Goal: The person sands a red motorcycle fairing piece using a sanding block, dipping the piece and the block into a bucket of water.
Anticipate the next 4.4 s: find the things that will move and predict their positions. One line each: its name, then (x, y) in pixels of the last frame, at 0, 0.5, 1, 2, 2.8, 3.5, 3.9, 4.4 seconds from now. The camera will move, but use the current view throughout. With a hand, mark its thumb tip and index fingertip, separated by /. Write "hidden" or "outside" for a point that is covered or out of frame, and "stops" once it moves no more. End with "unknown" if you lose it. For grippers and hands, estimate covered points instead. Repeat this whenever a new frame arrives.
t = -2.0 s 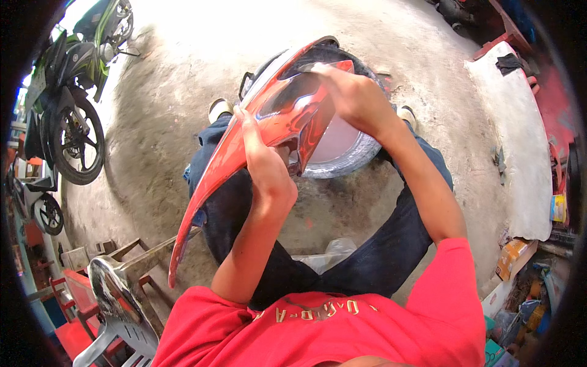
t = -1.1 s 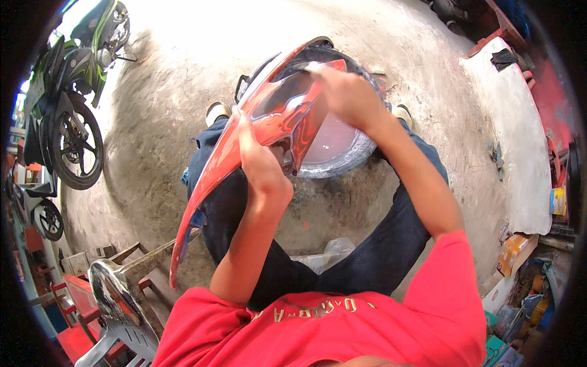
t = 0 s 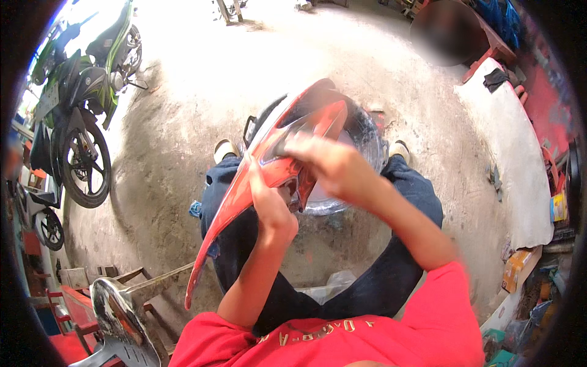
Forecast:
red motorcycle fairing: (268, 158) (272, 157) (261, 158) (265, 157) (274, 155) (279, 155) (266, 156) (270, 164)
dark gray sanding block: (283, 148) (309, 113) (279, 162) (284, 144) (319, 115) (318, 170) (317, 185) hidden
left hand: (243, 154)/(270, 136) (251, 153)/(274, 136) (246, 156)/(283, 141) (241, 152)/(270, 136) (249, 155)/(277, 141) (251, 147)/(276, 135) (236, 149)/(266, 136) (249, 156)/(276, 140)
right hand: (311, 163)/(289, 148) (323, 135)/(307, 120) (302, 172)/(281, 159) (308, 156)/(291, 141) (324, 127)/(314, 116) (346, 152)/(350, 151) (317, 188)/(319, 185) (331, 135)/(336, 142)

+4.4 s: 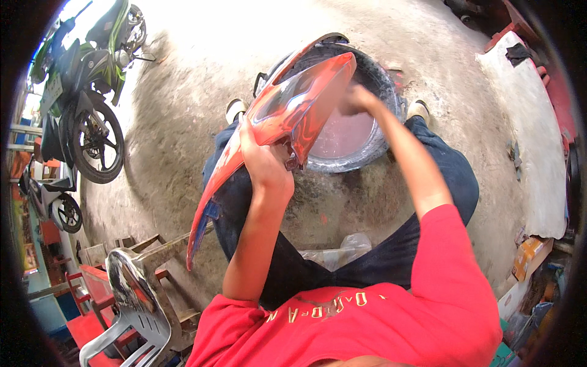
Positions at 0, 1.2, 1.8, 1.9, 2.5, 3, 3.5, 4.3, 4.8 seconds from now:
red motorcycle fairing: (266, 121) (258, 119) (249, 117) (263, 119) (257, 118) (257, 115) (250, 118) (245, 111) (254, 114)
dark gray sanding block: hidden (276, 113) (264, 110) (290, 73) (294, 71) (321, 59) (284, 72) (263, 133) (300, 51)
left hand: (242, 114)/(271, 97) (237, 112)/(263, 93) (225, 124)/(266, 94) (234, 118)/(263, 99) (227, 117)/(261, 96) (223, 110)/(254, 92) (220, 118)/(249, 98) (220, 117)/(239, 96) (232, 114)/(251, 94)
right hand: (336, 93)/(342, 100) (311, 110)/(284, 97) (292, 128)/(268, 111) (312, 97)/(296, 81) (315, 86)/(300, 72) (331, 66)/(325, 59) (301, 86)/(289, 71) (293, 146)/(258, 133) (309, 96)/(289, 71)

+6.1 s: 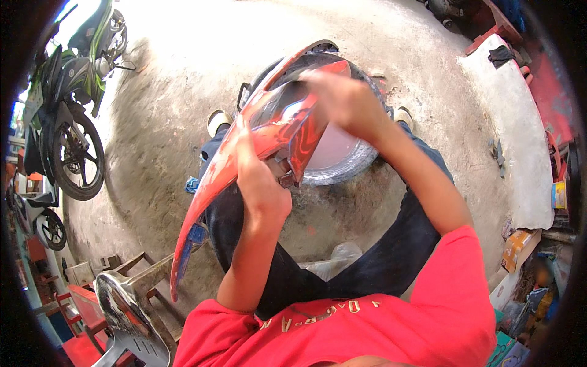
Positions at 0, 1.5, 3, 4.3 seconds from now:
red motorcycle fairing: (262, 131) (272, 168) (262, 152) (253, 138)
dark gray sanding block: (305, 79) (282, 107) (281, 91) (267, 116)
left hand: (237, 125)/(261, 109) (321, 148)/(318, 131) (308, 147)/(307, 133) (213, 134)/(253, 113)
right hand: (316, 96)/(304, 80) (308, 104)/(299, 97) (301, 110)/(281, 95) (298, 131)/(275, 114)

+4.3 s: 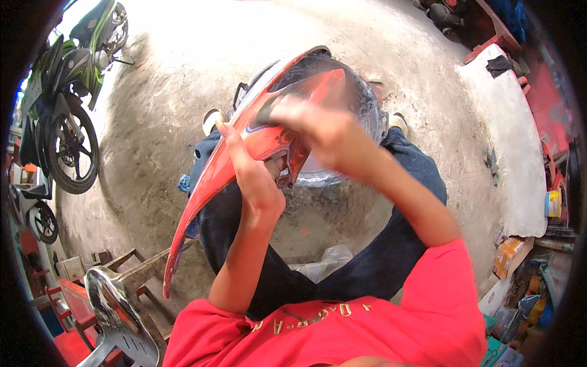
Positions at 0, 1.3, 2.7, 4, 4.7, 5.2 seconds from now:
dark gray sanding block: (269, 114) (280, 132) (301, 74) (350, 83) (321, 72) (260, 133)
right hand: (299, 131)/(277, 112) (305, 143)/(283, 124) (316, 89)/(308, 78) (343, 77)/(346, 81) (329, 94)/(304, 78) (283, 142)/(258, 127)

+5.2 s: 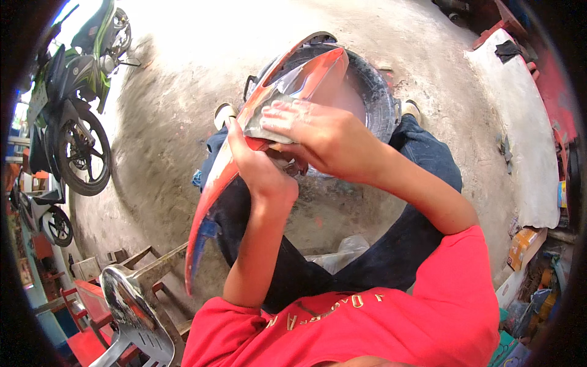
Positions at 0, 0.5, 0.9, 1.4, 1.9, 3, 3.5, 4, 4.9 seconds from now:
dark gray sanding block: (269, 124) (297, 70) (264, 113) (279, 94) (314, 66) (277, 93) (273, 115) (316, 64) (273, 102)
left hand: (225, 119)/(260, 100) (221, 124)/(268, 102) (217, 127)/(261, 99) (213, 124)/(261, 94) (219, 120)/(258, 97) (217, 124)/(260, 96) (216, 124)/(259, 96) (219, 125)/(259, 99) (209, 126)/(250, 98)
right hand: (293, 132)/(267, 117) (314, 94)/(302, 79) (288, 131)/(267, 111) (307, 110)/(284, 95) (328, 93)/(309, 74) (306, 112)/(283, 93) (304, 128)/(275, 116) (333, 82)/(320, 68) (310, 120)/(287, 109)

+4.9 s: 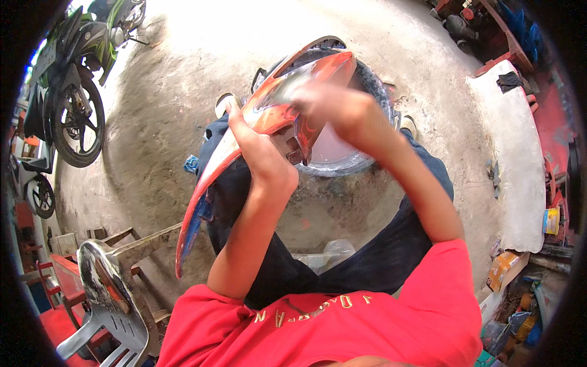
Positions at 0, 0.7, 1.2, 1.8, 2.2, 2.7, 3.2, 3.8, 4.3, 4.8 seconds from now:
dark gray sanding block: (289, 91) (290, 96) (324, 64) (295, 108) (308, 70) (299, 80) hidden hidden hidden hidden
left hand: (225, 102)/(266, 84) (234, 106)/(273, 88) (232, 103)/(271, 84) (231, 103)/(275, 86) (230, 100)/(272, 84) (235, 102)/(271, 85) (230, 106)/(280, 86) (228, 109)/(263, 90) (234, 106)/(271, 89) (230, 111)/(269, 93)
right hand: (321, 113)/(302, 100) (317, 114)/(293, 102) (343, 84)/(326, 74) (302, 138)/(292, 92) (324, 91)/(305, 73) (312, 99)/(300, 81) (299, 116)/(280, 99) (290, 118)/(273, 101) (315, 73)/(301, 71) (295, 106)/(283, 94)

